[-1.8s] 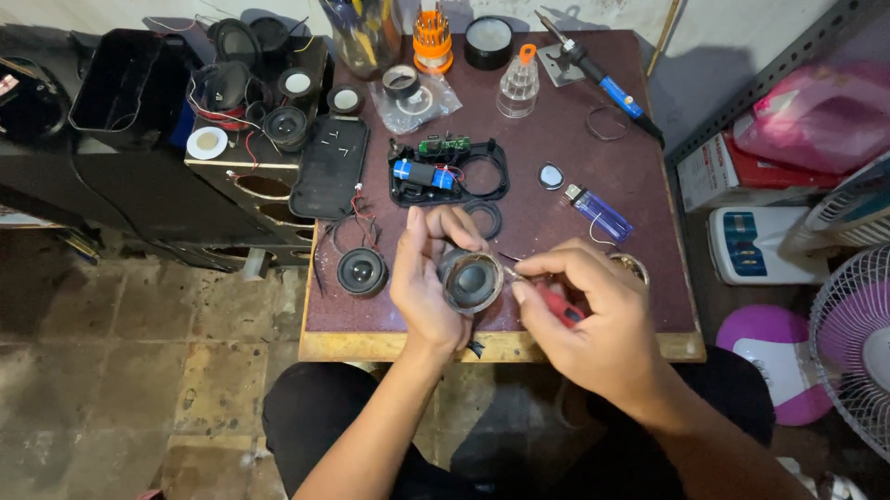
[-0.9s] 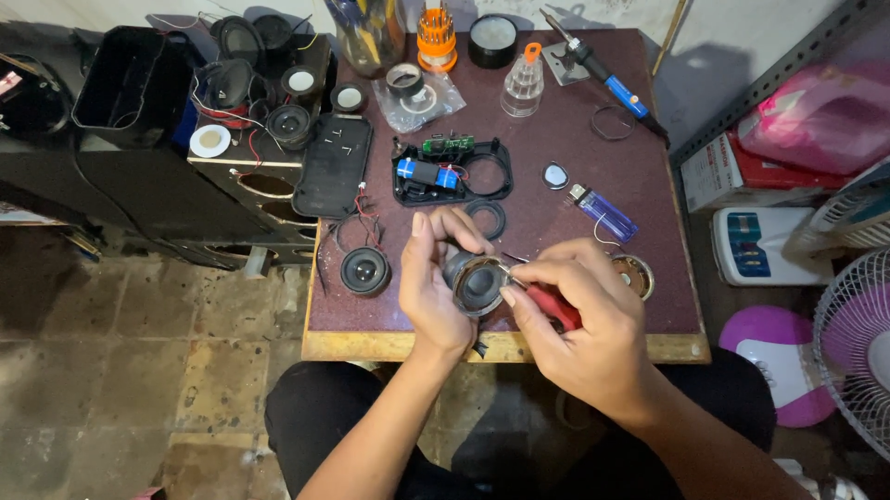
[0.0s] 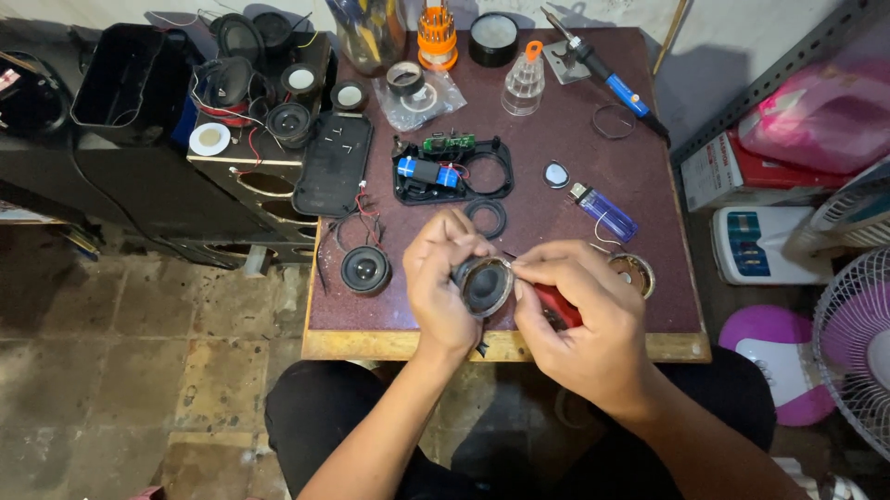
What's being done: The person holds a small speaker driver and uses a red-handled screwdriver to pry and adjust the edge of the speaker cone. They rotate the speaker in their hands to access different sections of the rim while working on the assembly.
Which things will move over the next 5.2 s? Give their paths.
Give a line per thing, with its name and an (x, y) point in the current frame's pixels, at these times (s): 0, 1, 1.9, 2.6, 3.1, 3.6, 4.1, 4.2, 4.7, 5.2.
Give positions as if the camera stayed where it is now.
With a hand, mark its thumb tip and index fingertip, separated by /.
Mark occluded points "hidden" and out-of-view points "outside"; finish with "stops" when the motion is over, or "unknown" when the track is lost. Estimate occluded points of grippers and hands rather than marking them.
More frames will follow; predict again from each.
left hand: (468, 242)/(472, 260) (490, 250)/(472, 271) (478, 247)/(470, 263) (495, 253)/(481, 272) (483, 249)/(472, 266) (496, 252)/(471, 275) (486, 246)/(478, 264) (482, 245)/(476, 263) (498, 254)/(477, 272) (500, 248)/(488, 266)

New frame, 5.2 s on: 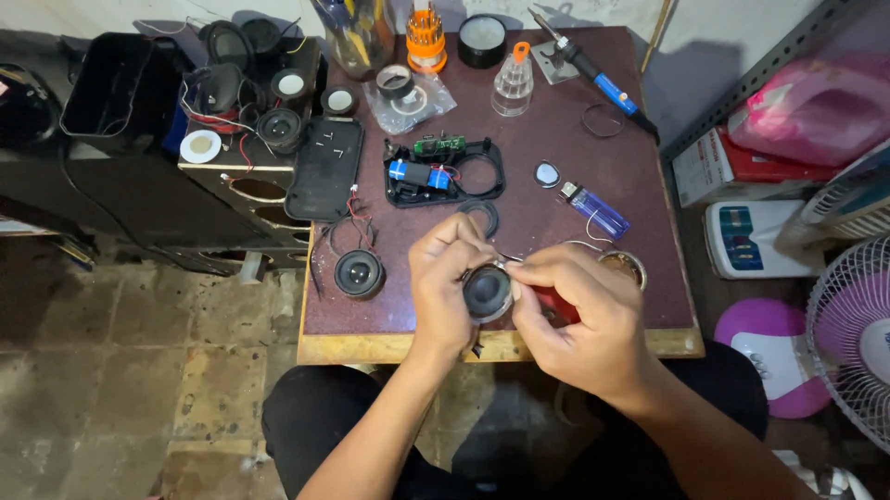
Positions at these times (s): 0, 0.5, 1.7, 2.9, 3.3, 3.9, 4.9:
small round speaker driver with metal rim: (485, 293) (490, 296) (490, 295) (482, 283) (483, 282) (497, 297) (483, 273)
red-handled screwdriver: (552, 300) (554, 303) (552, 303) (563, 287) (569, 258) (559, 279) (571, 272)
left hand: (490, 249)/(479, 267) (494, 254)/(475, 273) (498, 247)/(468, 274) (457, 213)/(490, 249) (458, 210)/(494, 244) (487, 223)/(518, 258) (458, 211)/(499, 241)
right hand: (519, 273)/(512, 276) (525, 276)/(516, 281) (524, 277)/(515, 281) (533, 276)/(520, 265) (543, 249)/(524, 227) (521, 277)/(514, 274) (533, 265)/(529, 268)

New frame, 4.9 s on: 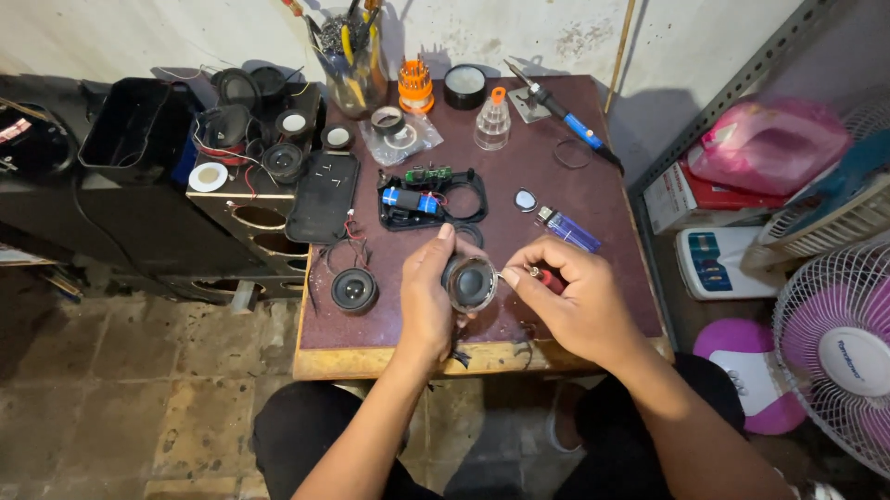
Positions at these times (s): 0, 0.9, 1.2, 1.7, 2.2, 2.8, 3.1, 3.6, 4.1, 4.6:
small round speaker driver with metal rim: (470, 283) (454, 283) (437, 273) (441, 274) (450, 276) (457, 280) (456, 283) (456, 286) stops
red-handled screwdriver: (547, 279) (538, 296) (517, 334) (517, 334) (524, 303) (531, 291) (530, 297) (527, 297) (516, 305) (518, 312)
left hand: (447, 228)/(484, 256) (420, 225)/(465, 247) (401, 222)/(449, 240) (404, 221)/(448, 240) (411, 224)/(453, 245) (413, 228)/(460, 249) (413, 231)/(464, 253) (404, 232)/(463, 255) (373, 235)/(452, 252) (369, 246)/(454, 256)
right hand: (514, 274)/(510, 276) (506, 302)/(513, 306) (502, 343)/(521, 343) (503, 344)/(526, 344) (504, 308)/(504, 308) (501, 280)/(493, 262) (497, 284)/(491, 267) (495, 286)/(492, 272) (487, 283)/(474, 266) (489, 287)/(469, 268)

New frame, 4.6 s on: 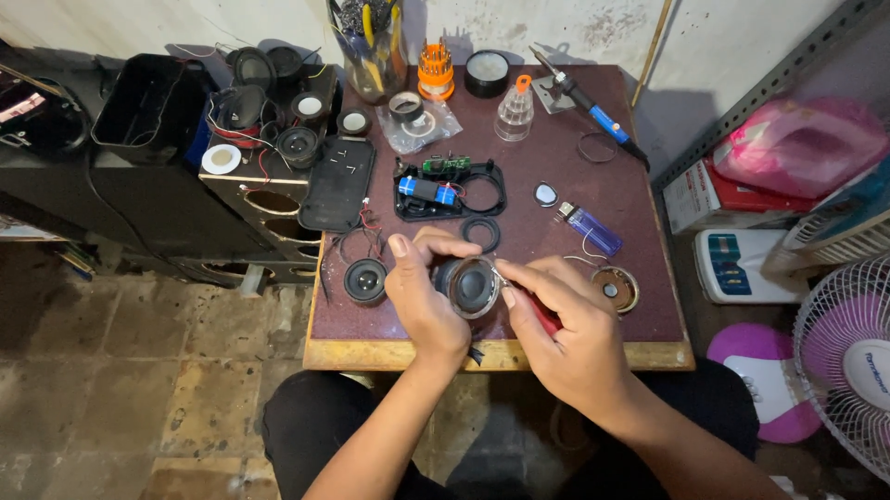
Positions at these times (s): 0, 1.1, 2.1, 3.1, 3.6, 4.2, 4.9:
small round speaker driver with metal rim: (471, 286) (491, 291) (499, 296) (490, 292) (479, 287) (482, 292) (493, 299)
red-handled screwdriver: (541, 312) (550, 307) (561, 309) (559, 308) (549, 306) (543, 309) (550, 312)
left hand: (388, 238)/(474, 252) (423, 239)/(492, 262) (438, 241)/(501, 269) (424, 235)/(490, 262) (414, 233)/(477, 259) (412, 244)/(479, 264) (437, 240)/(494, 270)
right hand: (511, 285)/(491, 265) (528, 286)/(511, 266) (532, 294)/(516, 275) (531, 288)/(507, 263) (528, 282)/(507, 259) (514, 290)/(498, 261) (527, 288)/(508, 267)

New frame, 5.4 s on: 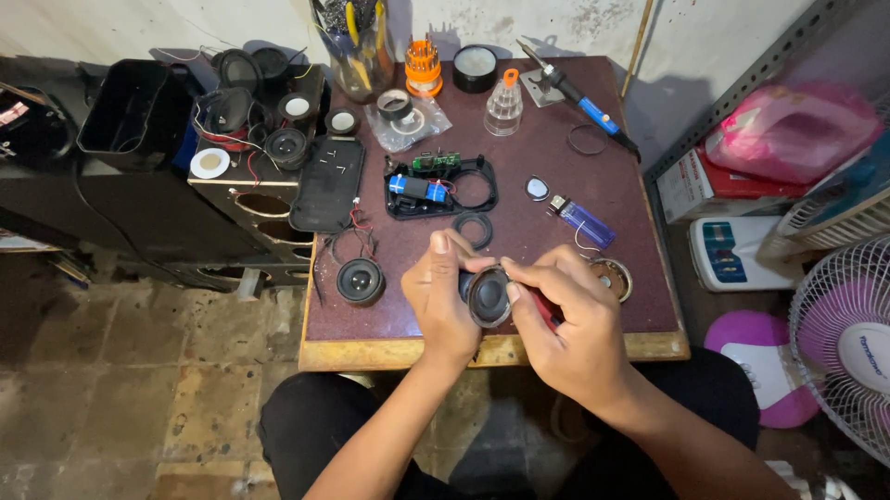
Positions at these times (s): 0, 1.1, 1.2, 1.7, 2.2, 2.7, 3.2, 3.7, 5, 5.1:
red-handled screwdriver: (542, 307) (548, 304) (548, 303) (548, 304) (549, 304) (550, 305) (549, 303) (587, 260) (560, 270) (563, 269)
left hand: (435, 235)/(491, 268) (433, 230)/(489, 261) (431, 231)/(487, 262) (433, 231)/(489, 261) (451, 231)/(497, 267) (472, 230)/(505, 269) (474, 225)/(504, 273) (450, 223)/(494, 246) (459, 223)/(514, 251) (456, 223)/(511, 251)
right hand: (517, 281)/(501, 263) (521, 284)/(499, 258) (522, 283)/(500, 257) (521, 283)/(502, 256) (523, 282)/(513, 272) (527, 281)/(519, 274) (526, 279)/(519, 273) (561, 245)/(544, 235) (524, 259)/(523, 265) (528, 257)/(527, 263)

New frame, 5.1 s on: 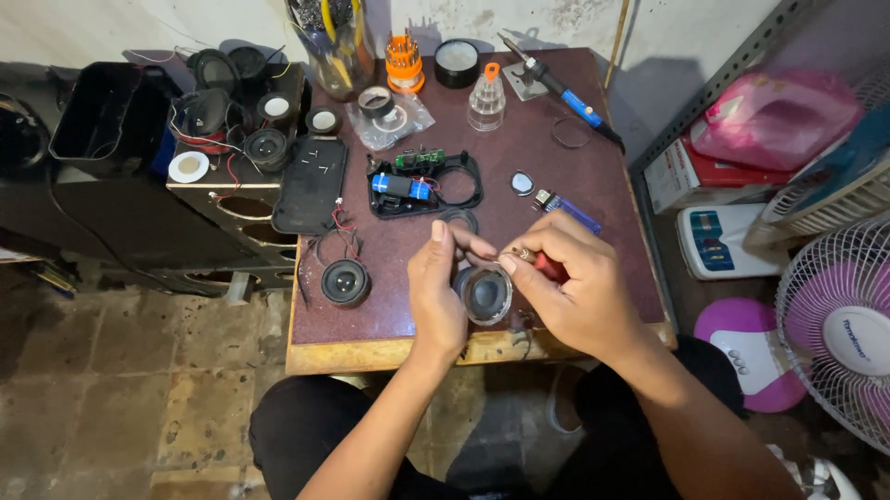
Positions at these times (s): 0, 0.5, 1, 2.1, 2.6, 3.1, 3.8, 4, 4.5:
small round speaker driver with metal rim: (485, 294) (439, 291) (435, 292) (458, 293) (466, 297) (475, 301) (475, 297) (474, 293) (482, 296)
red-handled screwdriver: (545, 264) (546, 282) (536, 281) (534, 300) (537, 303) (541, 304) (542, 299) (543, 297) (551, 297)
left hand: (437, 220)/(495, 247) (353, 232)/(440, 259) (348, 238)/(433, 263) (378, 237)/(467, 262) (400, 242)/(473, 268) (432, 240)/(479, 274) (414, 229)/(478, 269) (411, 227)/(479, 262) (430, 231)/(488, 271)
right hand: (510, 253)/(509, 259) (511, 276)/(528, 293) (508, 286)/(504, 248) (498, 288)/(484, 271) (499, 289)/(492, 274) (507, 289)/(501, 281) (508, 283)/(496, 280) (510, 286)/(496, 280) (517, 283)/(499, 281)

